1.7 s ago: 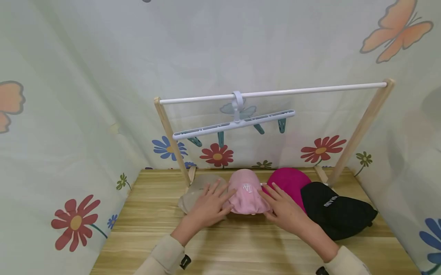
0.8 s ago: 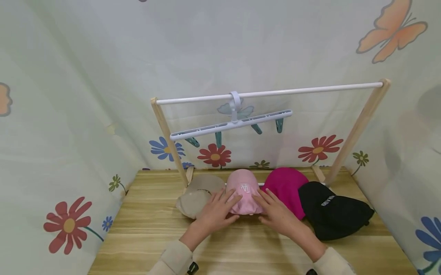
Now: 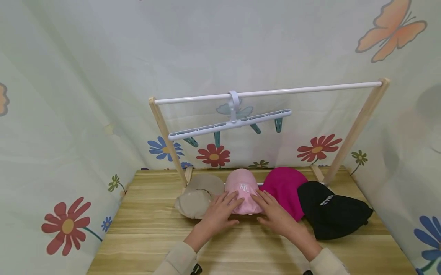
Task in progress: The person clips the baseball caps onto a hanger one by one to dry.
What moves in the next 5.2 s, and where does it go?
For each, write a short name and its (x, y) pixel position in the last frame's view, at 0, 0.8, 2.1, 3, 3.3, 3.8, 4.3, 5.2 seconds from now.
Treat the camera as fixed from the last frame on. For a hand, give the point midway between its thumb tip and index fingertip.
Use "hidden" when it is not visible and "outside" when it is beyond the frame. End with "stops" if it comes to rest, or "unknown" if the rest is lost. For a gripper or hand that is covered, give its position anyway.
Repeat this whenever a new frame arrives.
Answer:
left hand: (244, 208) (246, 206) (245, 202) (243, 198) (242, 197) (243, 196) (244, 194) (240, 187)
right hand: (257, 205) (256, 202) (256, 200) (255, 199) (255, 199) (256, 197) (257, 192) (257, 183)

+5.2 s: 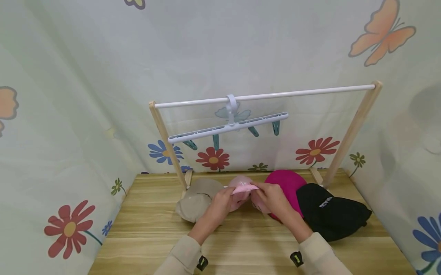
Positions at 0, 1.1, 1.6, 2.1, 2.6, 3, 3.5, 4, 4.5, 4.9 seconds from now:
light pink baseball cap: (243, 190) (244, 193) (245, 198) (244, 200) (245, 198) (242, 197) (243, 190) (240, 187) (238, 184) (235, 183)
left hand: (239, 189) (237, 186) (238, 186) (238, 186) (239, 185) (236, 183) (235, 178) (231, 173) (229, 171) (226, 171)
right hand: (256, 184) (255, 181) (250, 193) (250, 194) (253, 189) (250, 187) (248, 179) (246, 174) (244, 171) (241, 169)

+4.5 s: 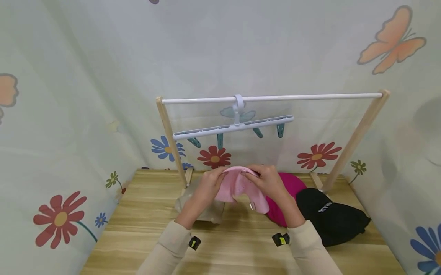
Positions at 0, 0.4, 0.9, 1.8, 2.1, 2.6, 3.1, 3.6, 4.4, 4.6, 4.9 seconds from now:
light pink baseball cap: (240, 184) (237, 183) (236, 180) (233, 175) (234, 174) (232, 173) stops
left hand: (232, 171) (228, 170) (227, 168) (226, 161) (226, 160) (222, 158) (222, 154) (221, 144) (224, 135) stops
right hand: (246, 172) (243, 169) (242, 166) (241, 160) (241, 159) (238, 159) stops

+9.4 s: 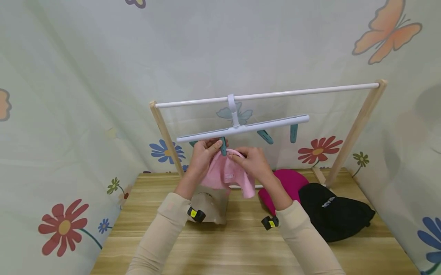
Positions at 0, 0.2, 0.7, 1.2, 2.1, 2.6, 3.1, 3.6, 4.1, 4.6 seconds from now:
light pink baseball cap: (227, 171) (227, 172) (226, 172) (227, 173) (227, 173) (226, 171) (225, 169) (224, 165) (225, 162) (230, 162)
left hand: (225, 139) (225, 140) (225, 141) (226, 141) (225, 149) (222, 151) (216, 156) (210, 163) (207, 169) (206, 179)
right hand: (233, 155) (233, 156) (232, 156) (233, 157) (234, 158) (235, 154) (239, 155) (240, 157) (239, 161) (235, 169)

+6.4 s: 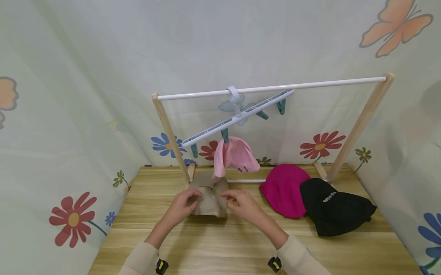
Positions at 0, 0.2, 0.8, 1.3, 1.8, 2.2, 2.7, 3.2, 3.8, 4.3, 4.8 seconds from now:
right hand: (228, 197) (227, 197) (218, 202) (210, 207) (207, 205) (207, 204) (210, 202) (210, 201) (209, 200) stops

